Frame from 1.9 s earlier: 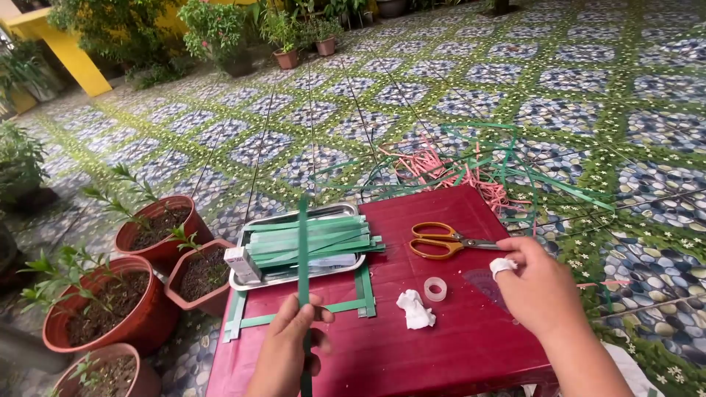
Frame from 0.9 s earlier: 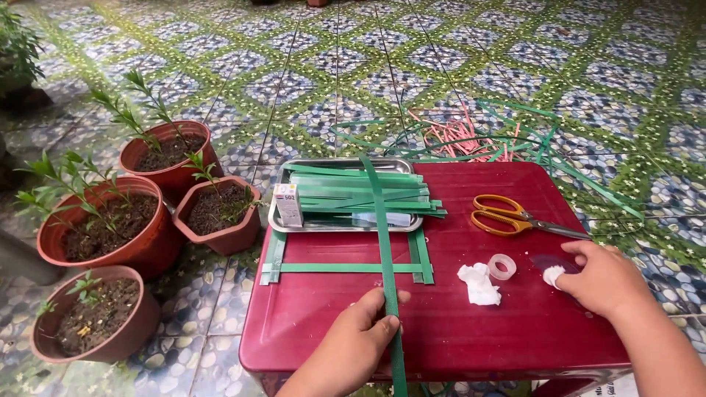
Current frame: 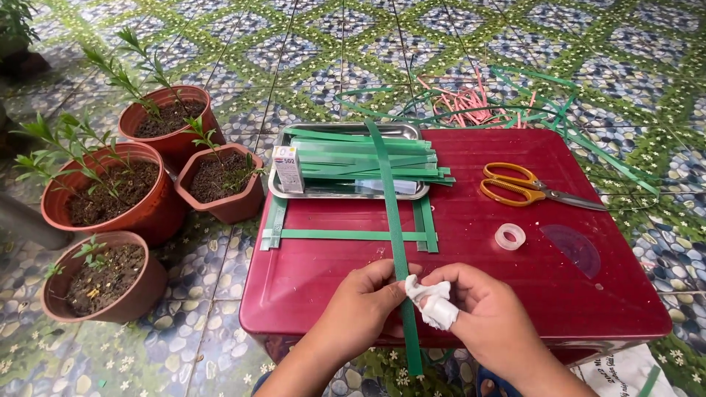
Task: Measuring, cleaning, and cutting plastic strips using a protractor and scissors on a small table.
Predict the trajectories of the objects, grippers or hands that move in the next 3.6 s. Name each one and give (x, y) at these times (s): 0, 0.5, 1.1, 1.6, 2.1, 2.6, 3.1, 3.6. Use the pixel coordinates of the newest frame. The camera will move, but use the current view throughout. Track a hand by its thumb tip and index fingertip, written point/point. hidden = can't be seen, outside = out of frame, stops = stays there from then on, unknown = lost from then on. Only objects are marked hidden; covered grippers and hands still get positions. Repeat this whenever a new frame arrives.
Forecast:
long green plastic strip: (396, 234) (395, 232) (388, 226) (378, 229) (415, 223) (481, 207) (500, 203) (487, 203)
crumpled white tissue: (425, 292) (408, 314) (401, 333) (430, 333) (406, 340) (424, 303) (430, 293) (425, 297)
left hand: (405, 279)/(422, 272) (405, 277)/(421, 284) (400, 273)/(416, 278) (386, 264)/(403, 271) (402, 288)/(421, 267) (433, 333)/(421, 339) (428, 329)/(427, 336) (432, 326)/(433, 339)
right hand: (419, 308)/(418, 284) (413, 333)/(414, 300) (405, 343)/(395, 353) (440, 348)/(416, 342) (409, 352)/(403, 357) (420, 316)/(419, 303) (429, 303)/(423, 283) (419, 311)/(414, 287)

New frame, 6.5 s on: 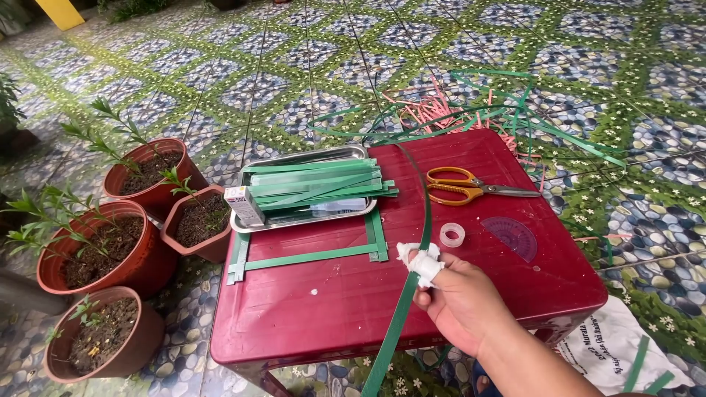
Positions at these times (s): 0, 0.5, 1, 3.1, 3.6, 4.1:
long green plastic strip: (424, 245) (398, 230) (409, 240) (419, 239) (440, 235) (425, 237)
crumpled white tissue: (415, 255) (375, 303) (393, 281) (387, 297) (432, 253) (397, 285)
right hand: (415, 260)/(410, 250) (368, 317)/(361, 305) (397, 291)/(388, 280) (393, 306)/(378, 296) (433, 256)/(424, 244) (401, 299)/(388, 283)

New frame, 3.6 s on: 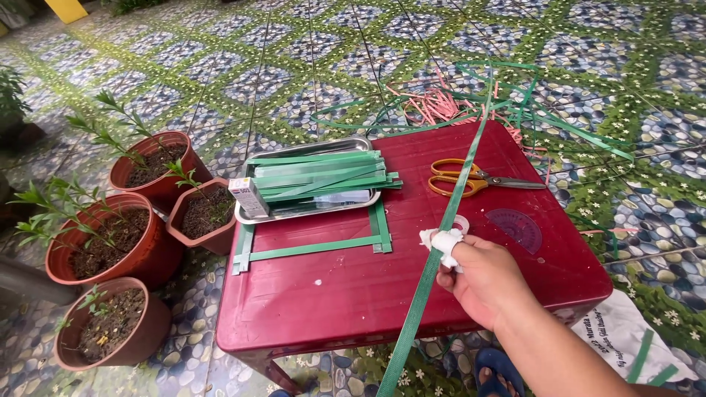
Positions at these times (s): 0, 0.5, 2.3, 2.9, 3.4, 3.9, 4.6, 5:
long green plastic strip: (447, 224) (431, 225) (423, 234) (408, 238) (402, 229) (350, 226) (344, 231) (349, 232)
crumpled white tissue: (438, 241) (404, 273) (396, 281) (406, 272) (407, 264) (497, 237) (501, 245) (496, 243)
right hand: (440, 244)/(431, 233) (408, 287)/(394, 271) (396, 298)/(386, 282) (404, 282)/(394, 269) (402, 269)/(390, 264) (509, 243)/(504, 233) (504, 218)/(501, 207) (389, 309)/(379, 301)

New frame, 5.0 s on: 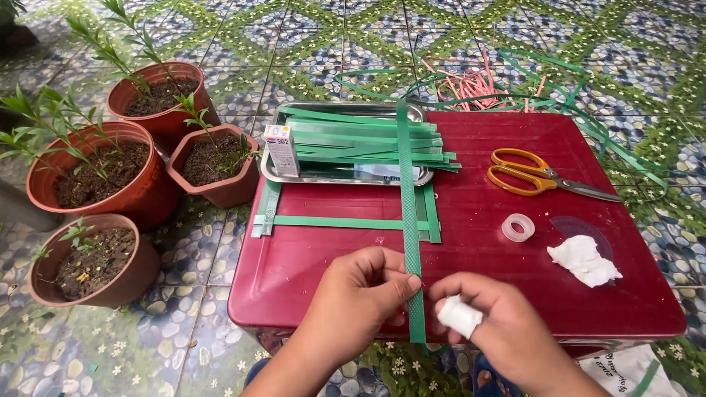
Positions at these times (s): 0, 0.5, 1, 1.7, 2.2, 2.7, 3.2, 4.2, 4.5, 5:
long green plastic strip: (409, 215) (423, 209) (429, 210) (426, 208) stops
left hand: (416, 279)/(410, 279) (420, 291)/(425, 297) (375, 243)/(366, 270) (360, 245)/(346, 209) (366, 238)/(337, 281) (334, 218)/(325, 278) (354, 229)/(343, 266) (351, 229)/(322, 194) (348, 228)/(336, 206) (281, 230)/(307, 188)
right hand: (438, 312)/(423, 299) (438, 320)/(424, 315) (443, 308)/(434, 309) (442, 306)/(435, 304) (441, 306)/(433, 305) (443, 308)/(434, 303) (442, 309)/(432, 306) stops

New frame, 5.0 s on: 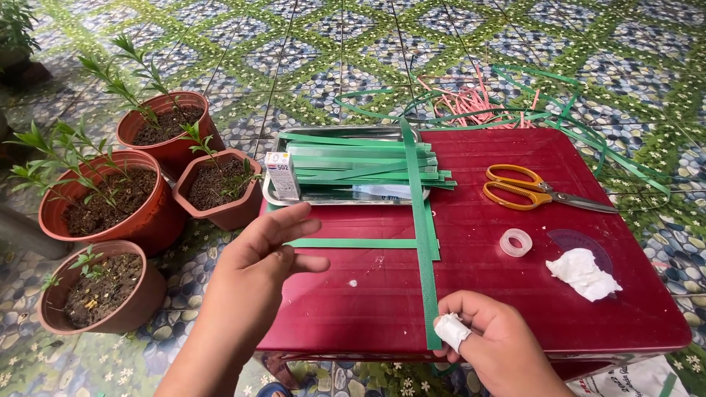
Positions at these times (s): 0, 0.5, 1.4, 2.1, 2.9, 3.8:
long green plastic strip: (421, 229) (417, 232) (417, 235) (422, 231) (411, 233) (405, 230)
crumpled white tissue: (582, 275) (582, 275) (582, 275) (582, 275) (582, 275) (543, 276)
left hand: (284, 253)/(308, 211) (392, 288)/(398, 279) (418, 315)/(421, 299) (415, 345)/(419, 309) (417, 314)/(414, 308) (411, 310)/(406, 314)
right hand: (443, 329)/(430, 326) (434, 331)/(426, 330) (434, 338)/(427, 332) (438, 331)/(433, 316) (429, 338)/(417, 333) (569, 275)/(542, 259)

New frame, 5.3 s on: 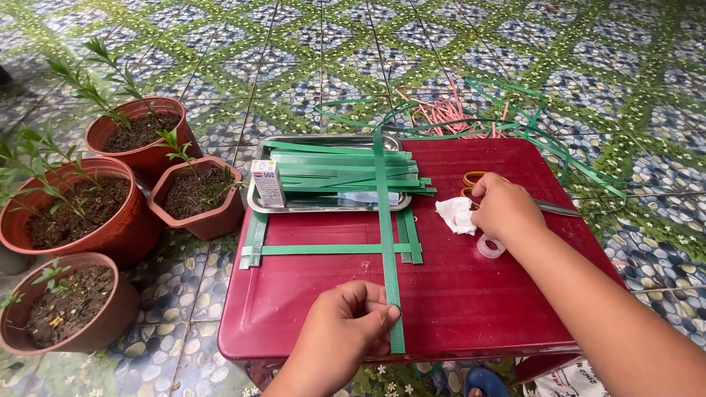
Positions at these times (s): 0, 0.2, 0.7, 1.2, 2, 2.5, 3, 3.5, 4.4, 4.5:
long green plastic strip: (386, 234) (385, 233) (388, 234) (389, 236) (402, 238) stops
translucent purple protractor: (540, 246) (540, 246) (548, 256) (472, 268) (428, 293) (426, 297) stops
left hand: (396, 309)/(392, 310) (394, 309)/(392, 309) (397, 309)/(394, 308) (399, 312)/(396, 291) (408, 317)/(413, 290) stops
right hand: (480, 215)/(477, 198) (506, 196)/(518, 190) (540, 256)/(557, 238) (477, 261)/(467, 248) (415, 312)/(406, 295) (415, 313)/(406, 297) (416, 316)/(405, 299) (417, 322)/(403, 299) (410, 319)/(404, 313) (411, 319)/(404, 313)

